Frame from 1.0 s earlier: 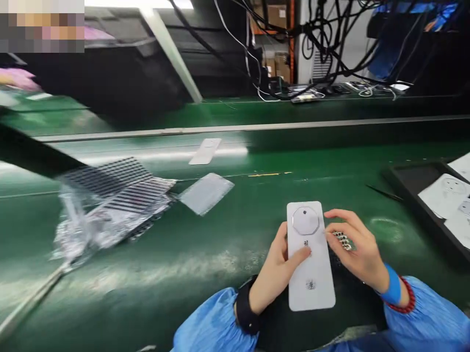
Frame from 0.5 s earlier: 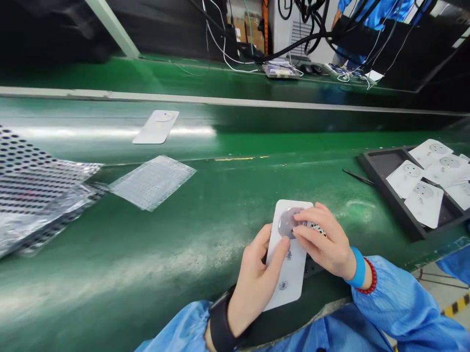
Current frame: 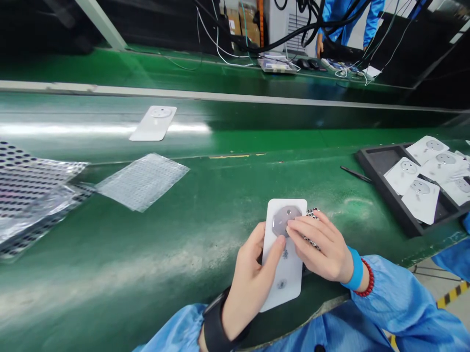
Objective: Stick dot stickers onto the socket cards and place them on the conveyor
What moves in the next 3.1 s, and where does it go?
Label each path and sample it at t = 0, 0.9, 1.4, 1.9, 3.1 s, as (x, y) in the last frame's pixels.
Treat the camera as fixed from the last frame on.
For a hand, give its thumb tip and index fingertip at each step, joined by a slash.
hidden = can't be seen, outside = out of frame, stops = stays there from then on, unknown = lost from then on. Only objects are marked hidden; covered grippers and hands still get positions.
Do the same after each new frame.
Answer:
left hand: (285, 236)/(285, 232) (283, 245)/(270, 221) unknown

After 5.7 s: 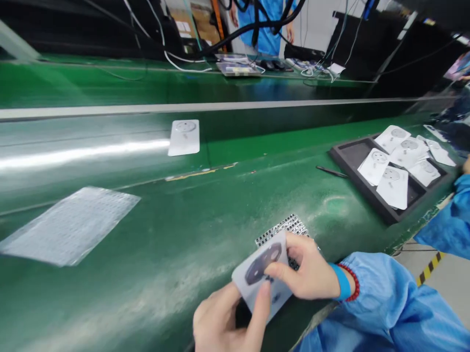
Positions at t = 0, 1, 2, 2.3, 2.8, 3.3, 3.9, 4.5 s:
white card with grey round socket-like panel: (266, 279) (262, 282) (263, 284) (262, 284) (261, 284) (262, 293) (243, 294) (236, 286)
sheet of black dot stickers: (285, 233) (285, 233) (285, 233) (285, 233) (285, 233) (285, 233) (285, 233) (283, 217)
left hand: (266, 286)/(265, 286) (261, 278)/(264, 283) (259, 286)/(264, 297) (259, 285)/(265, 294) (258, 282)/(264, 295) (260, 277)/(267, 278) (218, 267)/(242, 267) (233, 248)/(244, 256)
right hand: (262, 272)/(264, 264) (268, 270)/(260, 270) (265, 279)/(266, 279) (265, 280)/(265, 279) (265, 279)/(260, 274) (266, 280)/(264, 280) (273, 256)/(265, 240) (288, 223)/(279, 219)

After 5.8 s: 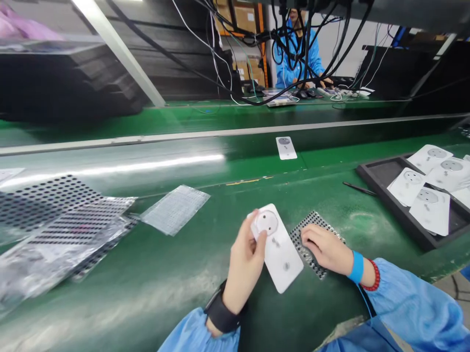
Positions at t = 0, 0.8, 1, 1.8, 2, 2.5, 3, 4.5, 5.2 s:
white card with grey round socket-like panel: (278, 247) (296, 268) (294, 270) (293, 267) (290, 274) (295, 274) (294, 271) (294, 270) (300, 275)
sheet of black dot stickers: (316, 242) (317, 225) stops
left hand: (274, 230)/(260, 211) (296, 257)/(297, 247) (289, 255)/(294, 251) (286, 252)/(288, 268) (285, 257)/(281, 278) (290, 261)/(287, 281) (289, 265)/(284, 285) (288, 265)/(290, 283) (285, 254)/(293, 245)
right hand: (307, 239)/(305, 247) (295, 244)/(288, 250) (299, 252)/(282, 249) (299, 246)/(292, 225) (299, 250)/(292, 231) (292, 257)/(290, 233) (294, 260)/(288, 241) (293, 261)/(288, 244) (300, 247)/(293, 217)

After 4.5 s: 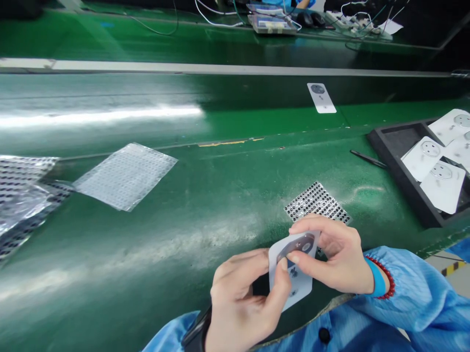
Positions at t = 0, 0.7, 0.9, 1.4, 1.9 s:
white card with grey round socket-like panel: (293, 269) (303, 282) (306, 285) (309, 288) (301, 280)
left hand: (285, 259)/(287, 285) (281, 250)/(293, 235) (281, 247)/(294, 234) (285, 256)/(297, 244) (289, 266)/(298, 260)
right hand: (292, 255)/(286, 237) (303, 241)/(294, 198) (302, 238)/(294, 196) (305, 246)/(299, 199) (302, 255)/(300, 202)

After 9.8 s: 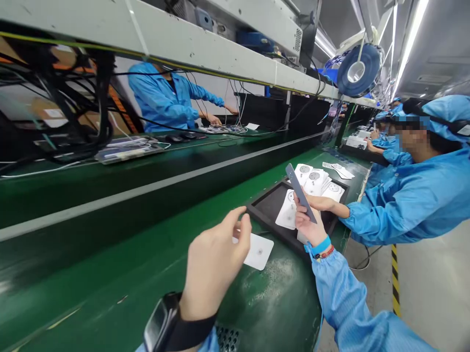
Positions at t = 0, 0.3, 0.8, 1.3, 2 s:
white card with grey round socket-like panel: (300, 193) (309, 190) (312, 194) hidden hidden
white card with grey round socket-like panel: (256, 250) (256, 250) (256, 250) (256, 250) (236, 257)
left hand: (246, 219)/(247, 211) (205, 214)/(215, 213) (280, 222)/(280, 226) (311, 201)/(311, 195) outside
right hand: (300, 202)/(298, 197) (306, 202)/(304, 198) (309, 202)/(305, 205) unknown

